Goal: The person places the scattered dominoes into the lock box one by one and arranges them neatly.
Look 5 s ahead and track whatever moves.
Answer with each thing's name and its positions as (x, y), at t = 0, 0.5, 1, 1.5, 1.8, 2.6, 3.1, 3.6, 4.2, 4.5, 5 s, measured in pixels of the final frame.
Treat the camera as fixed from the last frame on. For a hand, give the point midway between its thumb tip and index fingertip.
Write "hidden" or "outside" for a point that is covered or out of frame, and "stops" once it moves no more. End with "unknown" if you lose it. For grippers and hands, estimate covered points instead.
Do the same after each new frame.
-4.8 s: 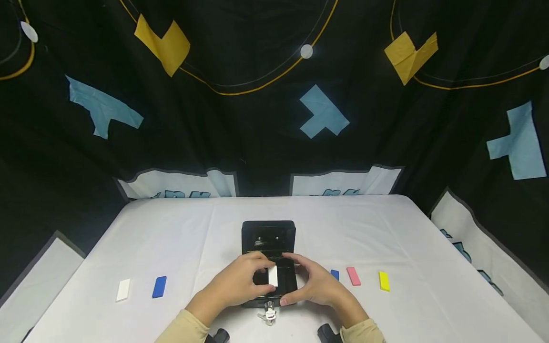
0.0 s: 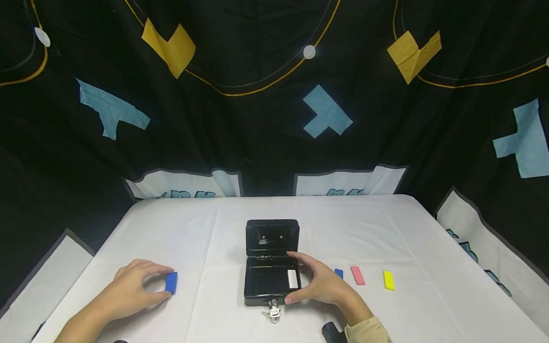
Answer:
blue domino: (172, 283) (210, 274) (255, 272) (276, 276) (283, 279) stops
left hand: (169, 283) (207, 273) (250, 270) (270, 274) (276, 277) (279, 278) (278, 276) (266, 279) (241, 277) (218, 274) (163, 272)

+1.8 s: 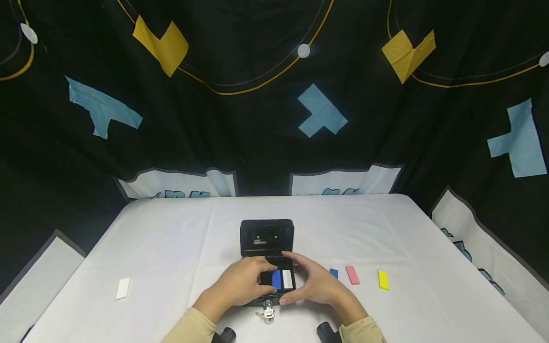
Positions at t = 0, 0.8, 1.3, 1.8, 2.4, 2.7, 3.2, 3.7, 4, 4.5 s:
left hand: (270, 277) (273, 278) (273, 277) (260, 280) (235, 277) (211, 275) (155, 273) (129, 280) stops

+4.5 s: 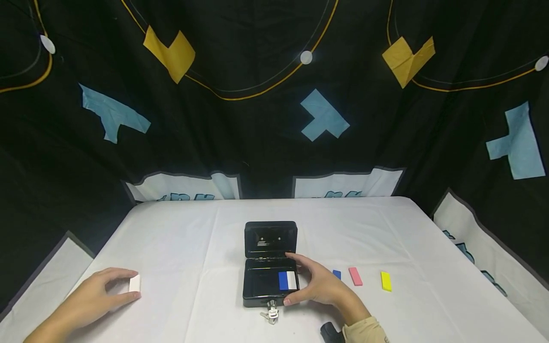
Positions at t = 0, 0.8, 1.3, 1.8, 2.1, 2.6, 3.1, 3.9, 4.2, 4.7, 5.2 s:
white domino: (135, 284) (156, 275) (204, 271) (241, 269) (244, 266) (265, 275) (275, 279) stops
left hand: (134, 281) (157, 274) (203, 270) (239, 269) (242, 266) (263, 274) (271, 278) (272, 281) (272, 279) (256, 262) (253, 265)

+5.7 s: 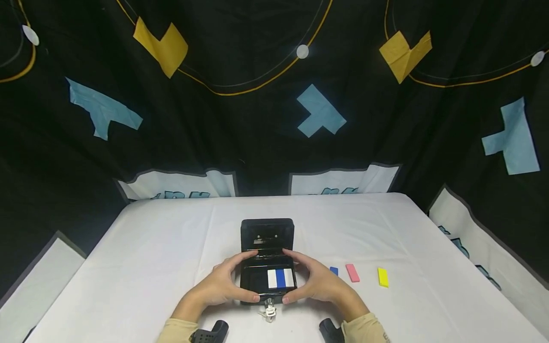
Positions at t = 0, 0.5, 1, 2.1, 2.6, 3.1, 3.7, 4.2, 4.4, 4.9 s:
blue domino: (335, 272) (335, 272) (333, 276) (327, 272) (312, 263) (287, 269) (253, 279) (248, 280) stops
right hand: (277, 270) (318, 260) (325, 276) (318, 272) (304, 263) (277, 269) (245, 280) (241, 280) stops

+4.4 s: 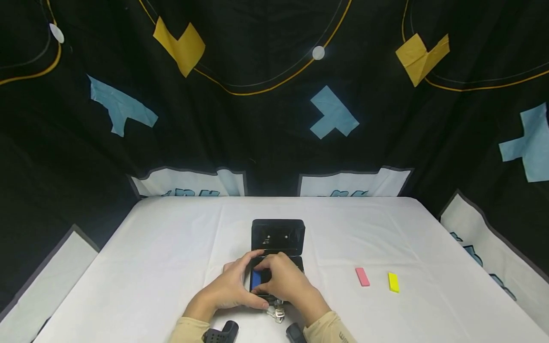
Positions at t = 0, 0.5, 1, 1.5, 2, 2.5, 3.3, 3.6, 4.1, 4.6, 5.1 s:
pink domino: (362, 276) (362, 276) (362, 276) (362, 276) (362, 276) (362, 276) (361, 275) (359, 273) (338, 255) (307, 262) (284, 270)
right hand: (249, 280) (249, 278) (273, 263) (311, 263) (343, 272) (354, 279) (352, 278) (348, 275) (327, 256) (297, 262) (275, 272)

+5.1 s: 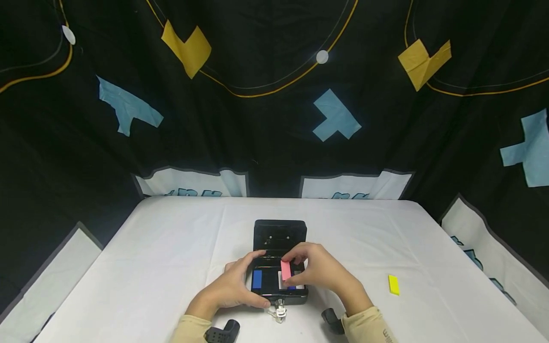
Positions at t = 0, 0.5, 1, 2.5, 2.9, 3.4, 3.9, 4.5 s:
pink domino: (286, 270) (273, 275) (268, 279) stops
right hand: (277, 272) (264, 276) (261, 280) (262, 275) (278, 263) (313, 265) (350, 268) (381, 279)

